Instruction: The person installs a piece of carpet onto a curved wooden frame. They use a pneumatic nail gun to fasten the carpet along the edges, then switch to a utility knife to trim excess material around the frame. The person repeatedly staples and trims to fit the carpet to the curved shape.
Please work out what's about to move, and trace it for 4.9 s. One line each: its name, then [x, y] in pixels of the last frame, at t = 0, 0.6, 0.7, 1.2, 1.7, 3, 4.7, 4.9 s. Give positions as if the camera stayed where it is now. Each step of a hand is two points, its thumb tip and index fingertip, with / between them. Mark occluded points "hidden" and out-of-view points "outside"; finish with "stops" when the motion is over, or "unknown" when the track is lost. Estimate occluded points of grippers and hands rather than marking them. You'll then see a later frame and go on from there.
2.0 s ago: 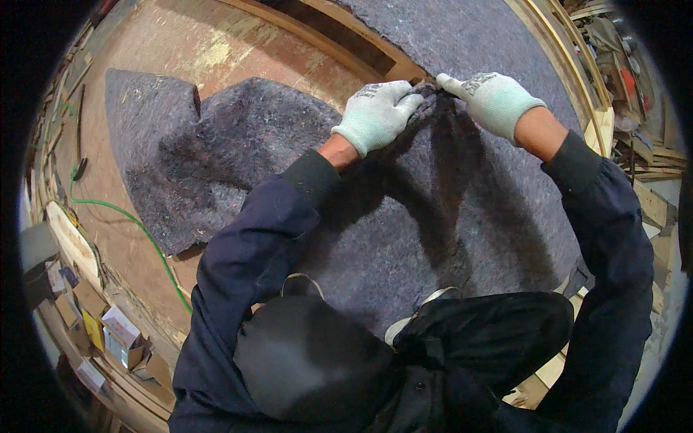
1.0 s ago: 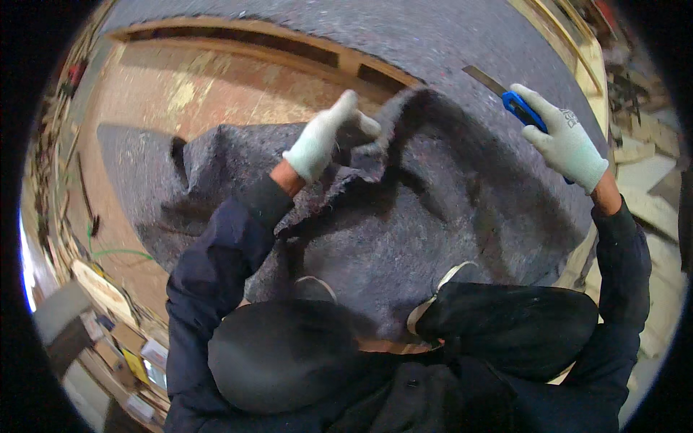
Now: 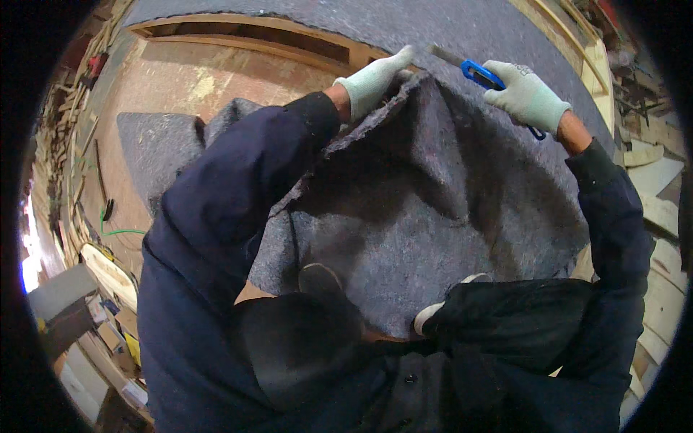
blue utility knife: [483, 76] [471, 84] [468, 81] [450, 78] [474, 91] [529, 127] [509, 126] [511, 128]
grey felt carpet: [374, 189] [393, 191] [393, 191] [394, 196] [394, 198] [422, 195] [430, 209] [430, 212]
left hand: [408, 54]/[421, 82] [441, 95]/[438, 99] [441, 97]/[436, 99] [439, 101]/[432, 101] [439, 109]/[432, 106] [478, 118]/[468, 121] [485, 145]/[478, 141] [484, 149]/[474, 146]
right hand: [490, 93]/[486, 76] [486, 91]/[483, 77] [485, 87]/[484, 77] [473, 78]/[471, 77] [495, 91]/[492, 90] [535, 141]/[538, 124] [530, 134]/[526, 129] [531, 133]/[530, 132]

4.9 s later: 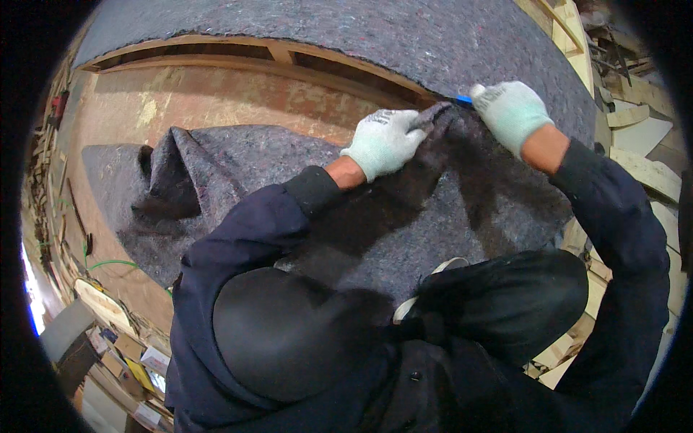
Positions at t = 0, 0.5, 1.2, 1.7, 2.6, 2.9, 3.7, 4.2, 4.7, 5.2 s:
blue utility knife: [463, 101] [528, 130] [518, 136] [497, 118] [485, 112] [509, 123] [540, 141] [524, 134] [515, 128] [529, 133]
grey felt carpet: [374, 211] [386, 203] [400, 202] [414, 219] [422, 219] [419, 219] [433, 221] [437, 218] [439, 222] [446, 221]
left hand: [428, 131]/[420, 128] [402, 95]/[421, 117] [436, 109]/[447, 121] [474, 123]/[466, 134] [475, 129]/[459, 134] [478, 139]/[465, 137] [472, 120]/[481, 131] [503, 150]/[487, 150] [502, 150]/[489, 150] [505, 155]/[490, 156]
right hand: [489, 103]/[488, 102] [527, 142]/[533, 126] [522, 156]/[523, 148] [509, 130]/[511, 116] [508, 116]/[506, 114] [527, 123]/[527, 122] [545, 157]/[548, 135] [537, 146]/[537, 135] [530, 136]/[529, 135] [547, 139]/[547, 137]

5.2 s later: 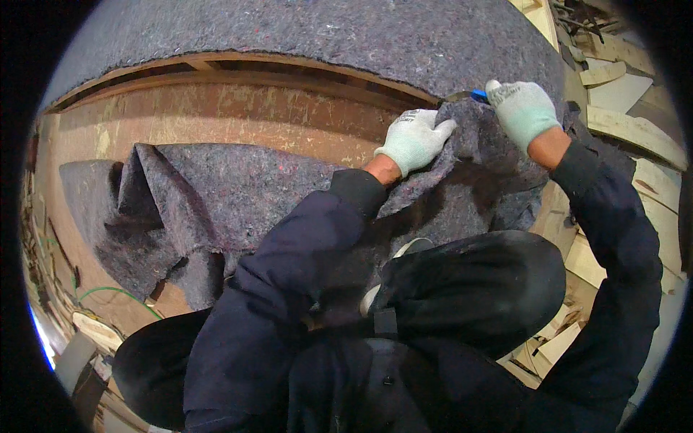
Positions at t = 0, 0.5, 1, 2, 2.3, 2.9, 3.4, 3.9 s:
blue utility knife: [480, 95] [474, 103] [491, 103] [535, 120] [519, 128] [485, 117] [499, 125] [529, 138]
grey felt carpet: [395, 206] [395, 210] [402, 215] [422, 206] [429, 209] [432, 211] [438, 211] [440, 220]
left hand: [453, 124]/[438, 128] [451, 123]/[440, 125] [454, 136]/[446, 130] [481, 132]/[468, 125] [489, 135]/[473, 139] [487, 141]/[478, 143] [489, 143]/[476, 144] [492, 159]/[481, 156]
right hand: [502, 99]/[502, 97] [494, 102]/[493, 101] [506, 106]/[506, 106] [539, 132]/[540, 119] [528, 140]/[527, 126] [508, 123]/[505, 119] [517, 128]/[515, 126] [539, 137]/[537, 135]

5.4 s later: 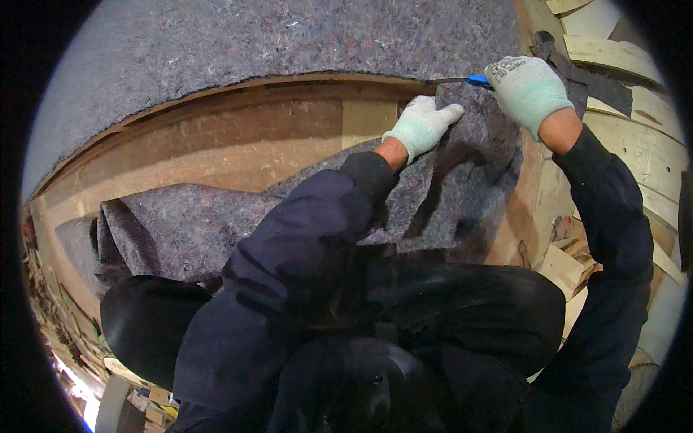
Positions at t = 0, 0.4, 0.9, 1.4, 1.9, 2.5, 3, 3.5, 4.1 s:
blue utility knife: [479, 80] [484, 90] [480, 93] [492, 98] [522, 102] [527, 108] [536, 111] [533, 109] [543, 114]
grey felt carpet: [406, 200] [406, 206] [410, 206] [416, 209] [415, 217] [420, 219] [417, 224] [416, 231] [414, 240]
left hand: [456, 112]/[450, 112] [461, 116]/[445, 119] [463, 122]/[450, 123] [469, 134]/[455, 134] [473, 145]/[461, 145] [474, 157]/[463, 155] [469, 165]/[460, 159] [470, 177]/[460, 168] [467, 190]/[458, 181]
right hand: [499, 81]/[495, 79] [496, 88]/[493, 85] [500, 93]/[498, 93] [515, 100]/[514, 100] [532, 104]/[530, 104] [541, 107]/[540, 107] [546, 112]/[547, 111] [548, 111]/[548, 112] [554, 113]/[554, 115]

